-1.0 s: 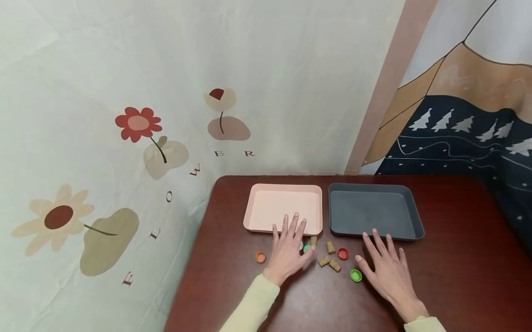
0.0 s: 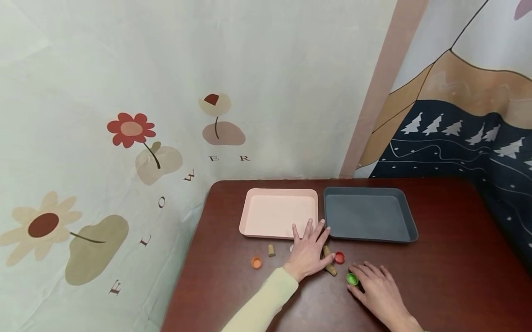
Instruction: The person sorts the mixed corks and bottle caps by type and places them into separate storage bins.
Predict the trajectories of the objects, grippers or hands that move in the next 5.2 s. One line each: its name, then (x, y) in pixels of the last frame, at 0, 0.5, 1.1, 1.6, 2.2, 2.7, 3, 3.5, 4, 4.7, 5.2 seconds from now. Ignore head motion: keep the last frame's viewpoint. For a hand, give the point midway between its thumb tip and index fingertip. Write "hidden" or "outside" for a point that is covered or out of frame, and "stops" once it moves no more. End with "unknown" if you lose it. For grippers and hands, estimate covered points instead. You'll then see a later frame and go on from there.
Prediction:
lime green bottle cap: (352, 279) (352, 279) (365, 255) (371, 228) (366, 214) (362, 215) stops
right hand: (342, 281) (344, 284) (357, 257) (363, 229) (360, 214) (355, 214) (354, 216) (357, 214) (359, 226) (347, 243) (336, 254)

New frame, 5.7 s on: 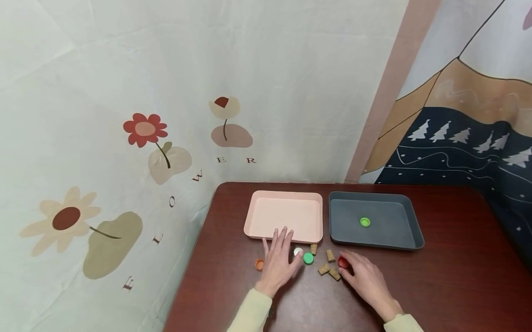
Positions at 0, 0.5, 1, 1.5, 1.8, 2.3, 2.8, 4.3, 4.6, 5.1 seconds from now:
red bottle cap: (343, 262) (343, 263) (346, 260) (354, 247) (363, 240) (373, 227) (379, 223) (373, 226) stops
left hand: (290, 243) (290, 245) (292, 245) (296, 245) (301, 245) (313, 249) (331, 252) (319, 247) (300, 242) (279, 246)
right hand: (334, 264) (334, 265) (338, 261) (347, 249) (356, 241) (366, 229) (372, 224) (399, 222) (407, 225) (406, 227)

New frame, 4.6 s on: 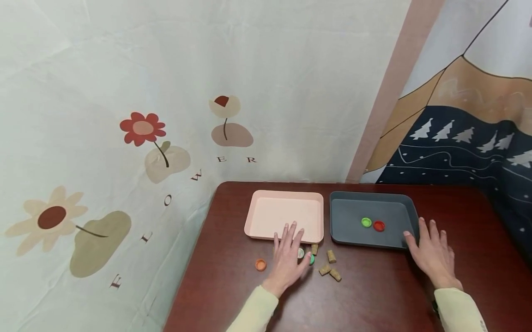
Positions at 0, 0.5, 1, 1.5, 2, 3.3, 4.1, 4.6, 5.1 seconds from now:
white bottle cap: (301, 253) (301, 253) (301, 253) (301, 253) (300, 253) (302, 251) (324, 238) (338, 231) (345, 230)
left hand: (300, 243) (279, 246) (283, 253) (292, 258) (295, 254) (298, 253) (319, 238) (333, 231) (338, 230)

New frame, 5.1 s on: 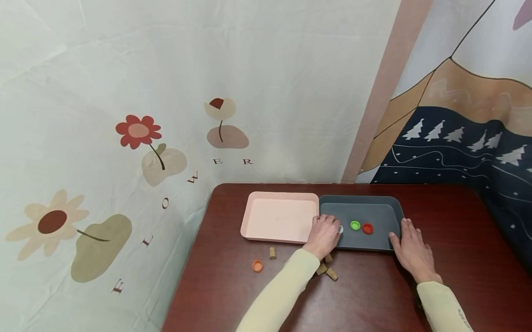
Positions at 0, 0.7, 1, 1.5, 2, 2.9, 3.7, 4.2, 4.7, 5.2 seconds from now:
emerald green bottle cap: (306, 259) (306, 259) (306, 259) (306, 259) (306, 259) (306, 259) (310, 263) (310, 264) (313, 260) (329, 250)
left hand: (334, 230) (332, 228) (324, 222) (303, 225) (292, 236) (304, 265) (302, 266) (302, 267) (307, 261) (324, 252)

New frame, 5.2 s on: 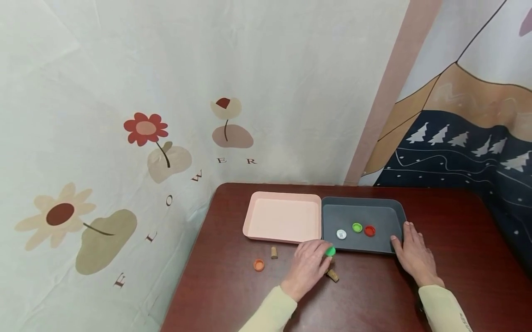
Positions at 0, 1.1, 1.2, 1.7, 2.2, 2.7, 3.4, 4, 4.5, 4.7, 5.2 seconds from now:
emerald green bottle cap: (331, 251) (362, 238) (363, 236) (359, 235) (359, 239) stops
left hand: (325, 253) (355, 238) (356, 235) (354, 236) (353, 239) (350, 233) (338, 228) (309, 231) (281, 240) (266, 245) (255, 253)

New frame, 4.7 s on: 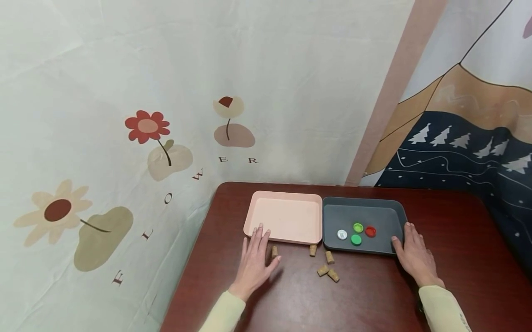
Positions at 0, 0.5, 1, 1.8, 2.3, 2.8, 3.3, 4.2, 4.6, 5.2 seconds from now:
orange bottle cap: (259, 264) (259, 264) (259, 264) (261, 263) (268, 258) (287, 249) (312, 240) (340, 223) (344, 220) (344, 222)
left hand: (267, 245) (256, 253) (256, 261) (256, 264) (265, 258) (283, 249) (308, 240) (335, 224) stops

